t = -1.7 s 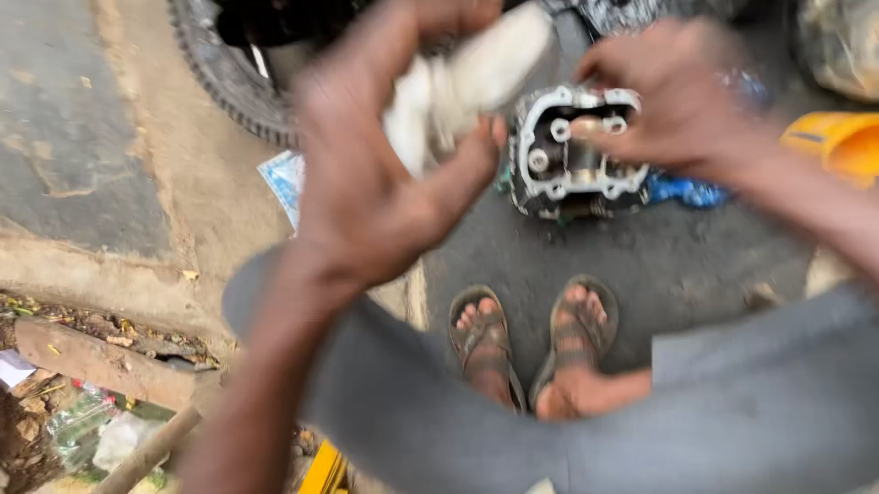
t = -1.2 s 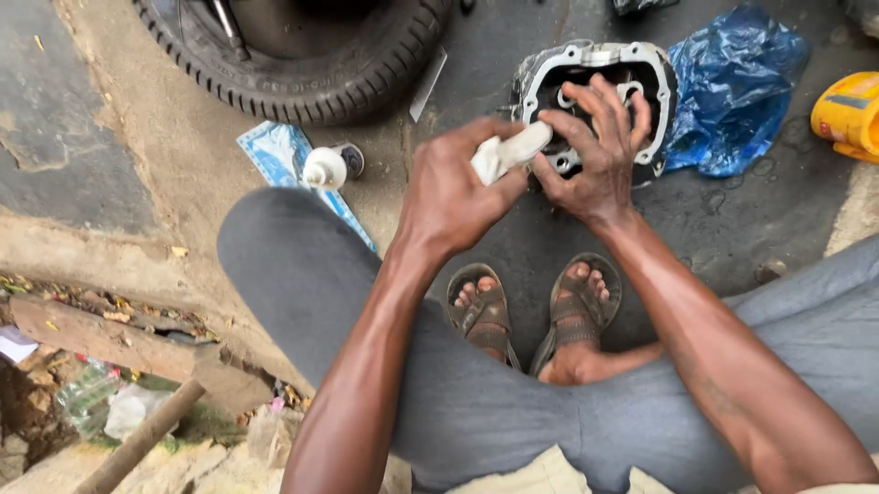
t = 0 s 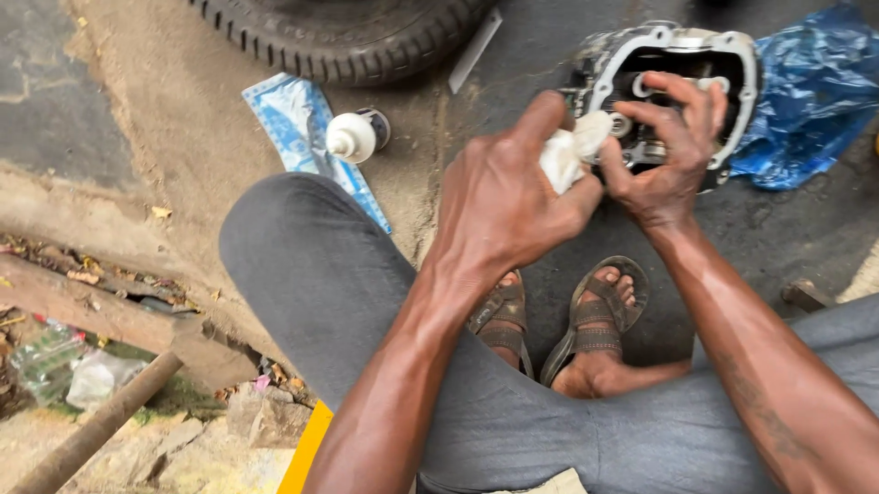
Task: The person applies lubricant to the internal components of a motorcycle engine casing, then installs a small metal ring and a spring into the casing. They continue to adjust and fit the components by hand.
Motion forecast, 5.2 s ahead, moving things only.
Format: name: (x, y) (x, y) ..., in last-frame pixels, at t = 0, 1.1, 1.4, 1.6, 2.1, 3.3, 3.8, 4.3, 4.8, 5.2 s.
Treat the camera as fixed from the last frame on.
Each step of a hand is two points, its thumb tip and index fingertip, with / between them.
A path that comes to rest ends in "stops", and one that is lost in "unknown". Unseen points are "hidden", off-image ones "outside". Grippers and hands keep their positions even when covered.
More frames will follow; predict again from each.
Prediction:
white cloth rag: (570, 151) (616, 131) (625, 130) (635, 127) (647, 129) (624, 136) (636, 146) (628, 132) (651, 107) (638, 126)
metal cylinder head casing: (662, 107) (692, 101) (689, 105) (692, 101) (694, 102) (668, 99) (670, 103) (651, 110) (678, 95) (686, 107)
left hand: (575, 178)/(563, 133) (604, 160)/(605, 111) (610, 157)/(609, 117) (624, 152)/(618, 113) (610, 153)/(602, 128) (609, 159)/(615, 114) (614, 168)/(645, 108) (643, 154)/(630, 112) (670, 140)/(647, 99) (637, 152)/(628, 108)
right hand: (602, 142)/(614, 117) (615, 138)/(631, 109) (614, 141)/(630, 109) (613, 141)/(631, 110) (592, 153)/(634, 111) (702, 63)/(756, 80) (700, 82)/(749, 92) (684, 91)/(738, 97) (717, 61)/(763, 73) (709, 68)/(777, 76)

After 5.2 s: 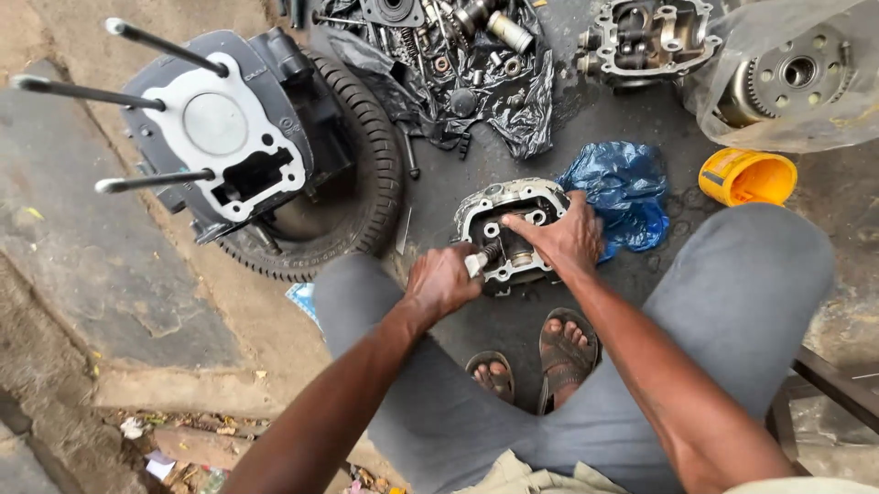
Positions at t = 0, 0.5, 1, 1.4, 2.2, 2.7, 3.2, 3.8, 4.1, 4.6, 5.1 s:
white cloth rag: (475, 263) (480, 271) (477, 278) (468, 273) (473, 269) (468, 269) (473, 282) (471, 266) (467, 276) (469, 273) (468, 268)
left hand: (472, 283)/(472, 251) (477, 287)/(468, 262) (472, 271)/(478, 242) (455, 294)/(474, 247) (462, 285)/(473, 248) (468, 279)/(471, 249) (467, 288)/(472, 249) (467, 287)/(470, 253) (459, 290)/(469, 251) (457, 291)/(470, 256) (466, 283)/(470, 246)
right hand: (508, 215)/(569, 192) (510, 223)/(582, 187) (510, 210)/(581, 167) (505, 231)/(574, 188) (504, 225)/(574, 182) (501, 228)/(565, 187) (500, 227)/(566, 183) (499, 230)/(566, 182) (498, 236)/(565, 185) (501, 236)/(568, 187) (496, 230)/(560, 187)

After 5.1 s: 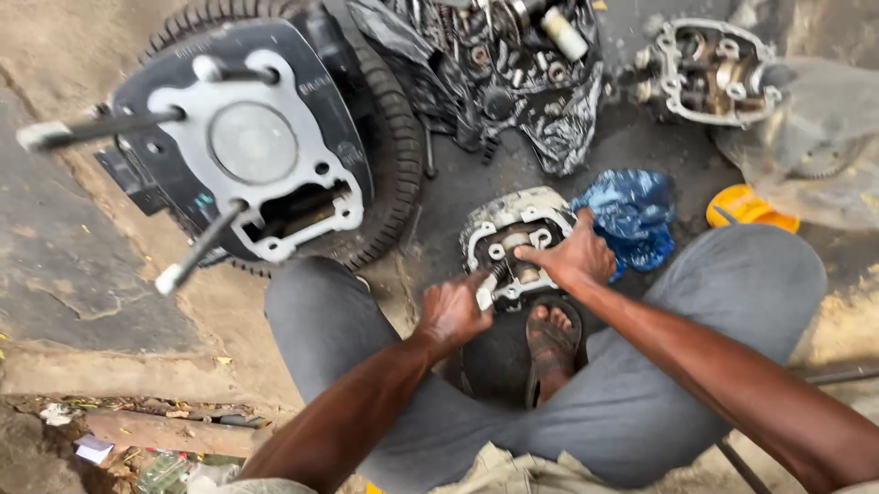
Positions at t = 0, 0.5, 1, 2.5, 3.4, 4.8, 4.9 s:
white cloth rag: (485, 292) (483, 287) (489, 305) (465, 264) (448, 255) (400, 255) (400, 255)
metal cylinder head casing: (519, 248) (517, 245) (514, 251) (520, 267) (497, 326) stops
left hand: (484, 309)/(486, 268) (487, 298)/(481, 272) (485, 319)/(484, 278) (443, 307)/(471, 273) (418, 296)/(424, 284) (470, 290)/(467, 270) (479, 295)/(475, 271)
right hand: (518, 256)/(584, 215) (519, 254)/(586, 214) (522, 260)/(585, 220) (518, 253)/(582, 208) (543, 273)/(538, 231) (484, 298)/(483, 282) (487, 298)/(485, 275)

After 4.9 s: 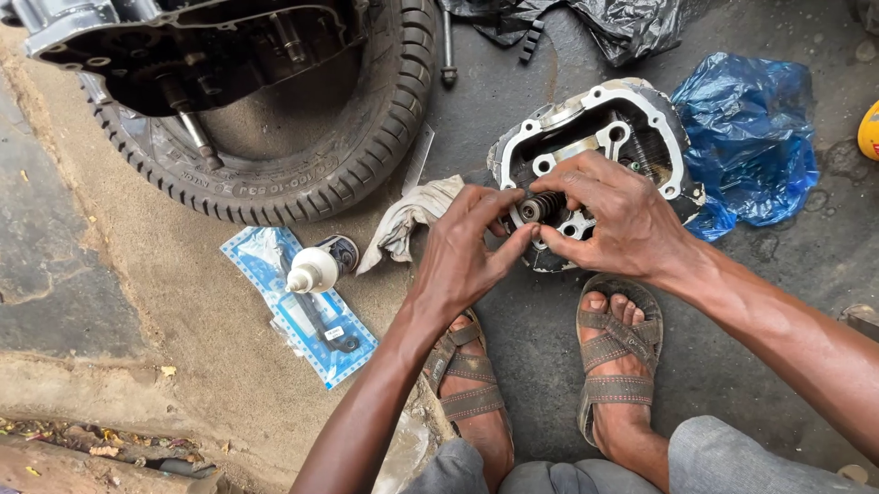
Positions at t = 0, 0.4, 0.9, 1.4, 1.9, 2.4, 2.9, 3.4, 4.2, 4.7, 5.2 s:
metal cylinder head casing: (593, 167) (587, 170) (594, 166) (617, 157) stops
small metal retainer ring: (529, 210) (528, 213) (526, 208) (590, 232) (592, 229) (599, 226) (609, 223) (616, 237) (619, 245) (608, 234) (615, 238)
coiled valve spring: (544, 206) (544, 209) (546, 204) (555, 202) (567, 198) stops
left hand: (526, 228)/(518, 195) (535, 232)/(521, 203) (530, 230)/(525, 197) (593, 262)/(613, 201) (587, 246)/(590, 221) (599, 248)/(594, 224) (597, 248)/(604, 222) (613, 254)/(602, 235) (616, 256)/(603, 238) (592, 258)/(598, 237) (596, 260)/(605, 232)
right hand: (540, 232)/(537, 189) (549, 228)/(538, 192) (550, 227)/(541, 193) (620, 233)/(579, 228) (620, 243)/(600, 224) (627, 242)/(609, 227) (634, 237)/(613, 221) (633, 243)/(618, 228) stops

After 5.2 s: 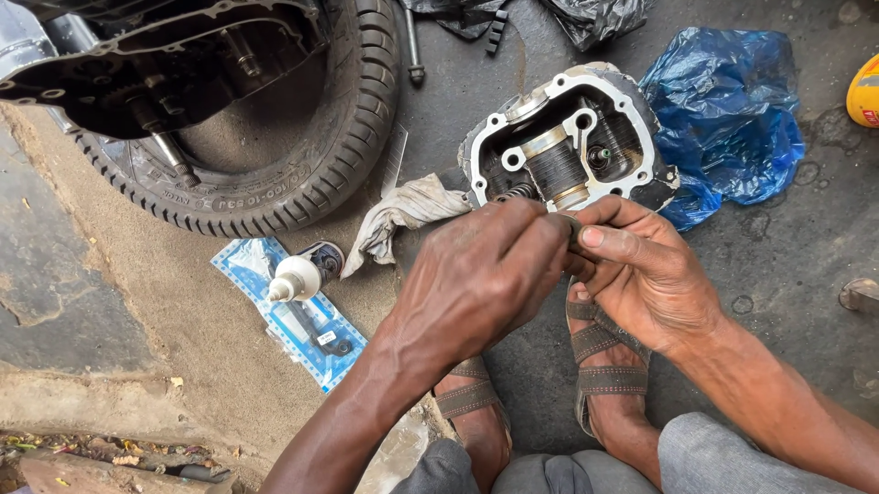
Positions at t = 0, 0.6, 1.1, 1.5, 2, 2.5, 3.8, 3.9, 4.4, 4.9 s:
small metal retainer ring: (573, 229) (563, 231) (559, 233) (568, 216) (561, 224) (560, 222) (593, 223) (592, 223) (581, 229) (586, 228)
left hand: (552, 253)/(557, 225) (555, 243)/(547, 234) (548, 236)/(544, 221) (563, 237)/(561, 214) (555, 233)/(542, 228) (546, 223)/(545, 210) (551, 263)/(564, 234) (558, 262)/(569, 234) (555, 265)/(576, 227) (550, 262)/(583, 224)
right hand: (601, 231)/(581, 224) (594, 241)/(580, 222) (587, 246)/(578, 228) (595, 233)/(587, 216) (587, 239)/(580, 217) (587, 238)/(580, 219) (632, 225)/(587, 205) (634, 224)/(581, 208) (617, 229)/(571, 214) (617, 225)/(572, 213)

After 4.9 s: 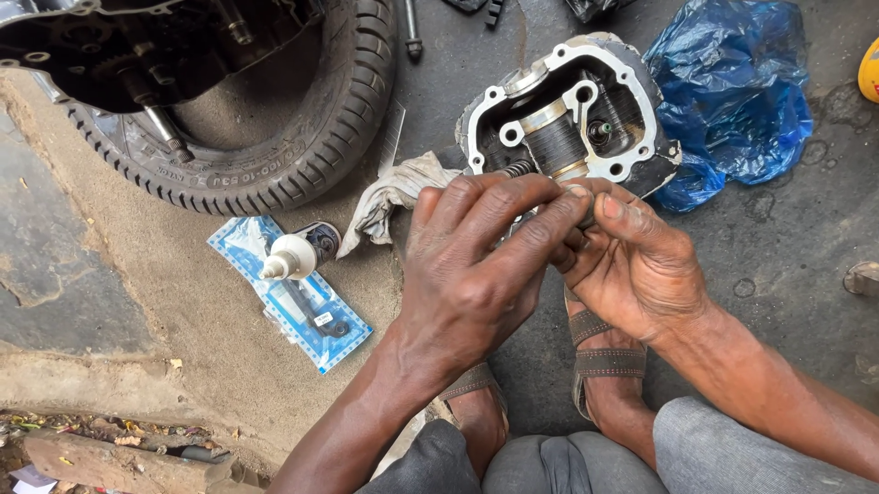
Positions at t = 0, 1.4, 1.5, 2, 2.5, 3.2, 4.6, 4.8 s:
metal cylinder head casing: (566, 122) (566, 122) (566, 122) (566, 122) (566, 122) (566, 122) (550, 132) (553, 129)
small metal retainer ring: (582, 206) (575, 204) (574, 206) (565, 213) (556, 220) (558, 207) (499, 180) (503, 176)
left hand: (544, 241)/(578, 199) (550, 257)/(558, 210) (547, 256)/(557, 209) (537, 244)/(540, 214) (537, 237)/(529, 209) (534, 246)/(535, 212) (490, 180)/(494, 177) (494, 176)/(486, 174)
right hand: (614, 205)/(569, 193) (619, 202)/(579, 195) (620, 197)/(580, 193) (600, 207)/(565, 209) (594, 213)/(559, 207) (598, 197)/(567, 196) (530, 178)/(597, 49) (529, 184)/(595, 54)

